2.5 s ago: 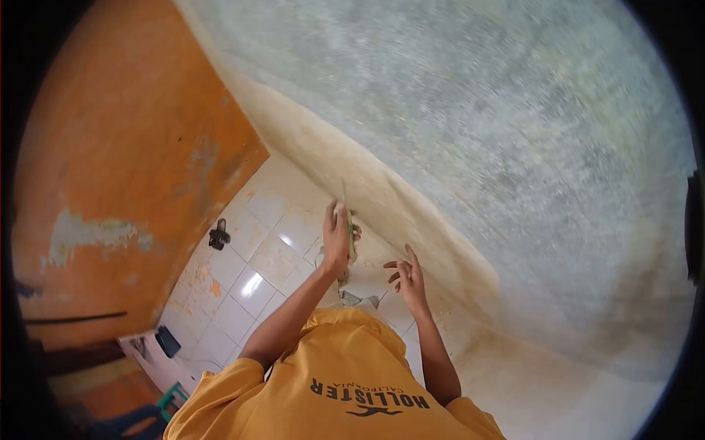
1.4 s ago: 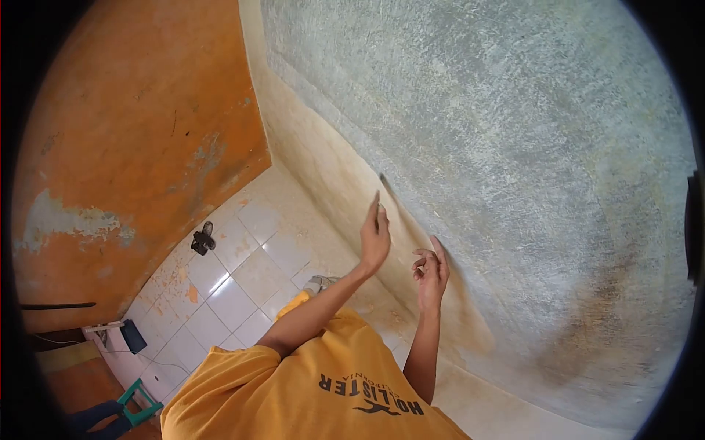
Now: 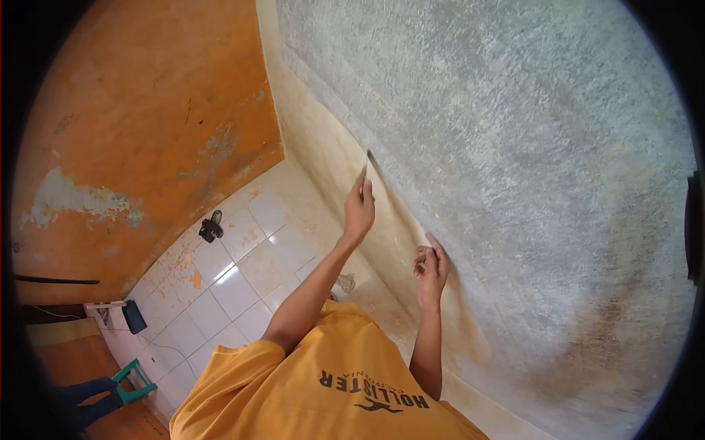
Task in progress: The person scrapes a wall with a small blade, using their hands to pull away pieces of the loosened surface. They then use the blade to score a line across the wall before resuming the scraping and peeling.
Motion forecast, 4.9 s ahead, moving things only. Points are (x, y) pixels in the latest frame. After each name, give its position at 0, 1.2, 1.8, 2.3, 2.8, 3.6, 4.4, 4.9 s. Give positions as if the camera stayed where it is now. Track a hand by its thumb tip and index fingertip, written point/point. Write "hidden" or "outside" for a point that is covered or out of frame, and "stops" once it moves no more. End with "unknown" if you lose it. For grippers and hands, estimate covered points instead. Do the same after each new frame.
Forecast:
small scraper blade with green handle: (366, 170) (370, 179) (355, 161) (364, 169) (346, 150) (350, 156) (351, 156) (345, 147)
left hand: (371, 183)/(368, 171) (373, 192)/(372, 181) (360, 175)/(359, 166) (365, 180)/(366, 170) (349, 157)/(349, 149) (354, 164)/(355, 156) (354, 164)/(354, 154) (348, 157)/(349, 151)
right hand: (432, 250)/(429, 236) (429, 250)/(426, 241) (423, 244)/(419, 237) (412, 234)/(410, 227) stops

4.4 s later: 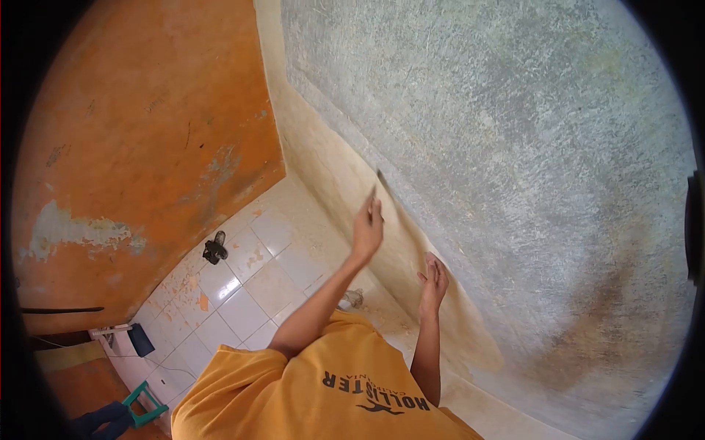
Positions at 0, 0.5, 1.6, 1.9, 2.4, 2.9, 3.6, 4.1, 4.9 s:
small scraper blade with green handle: (373, 192) (367, 182) (364, 183) (359, 178) (364, 180) (356, 172) (356, 174) (354, 168) (401, 224)
left hand: (378, 202)/(375, 189) (371, 194)/(370, 185) (365, 194)/(364, 184) (363, 189)/(361, 178) (368, 188)/(367, 179) (360, 180)/(358, 171) (360, 183)/(358, 173) (359, 175)/(355, 167) (406, 238)/(401, 221)
right hand: (433, 262)/(429, 254) (433, 263)/(429, 256) (434, 270)/(433, 261) (433, 269)/(432, 260) (432, 265)/(431, 256) (432, 264)/(431, 256) (435, 272)/(435, 263) (432, 272)/(432, 263) (430, 277)/(429, 269)

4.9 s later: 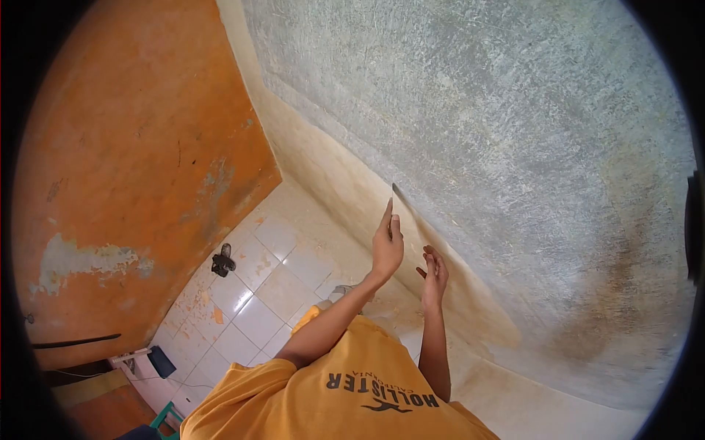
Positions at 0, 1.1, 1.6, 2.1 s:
small scraper blade with green handle: (390, 205) (406, 219) (399, 214) (389, 205)
left hand: (397, 218)/(390, 202) (412, 229)/(405, 215) (405, 223)/(398, 211) (396, 216)/(389, 203)
right hand: (429, 255)/(428, 247) (457, 282)/(453, 271) (457, 272)/(452, 263) (447, 272)/(443, 263)

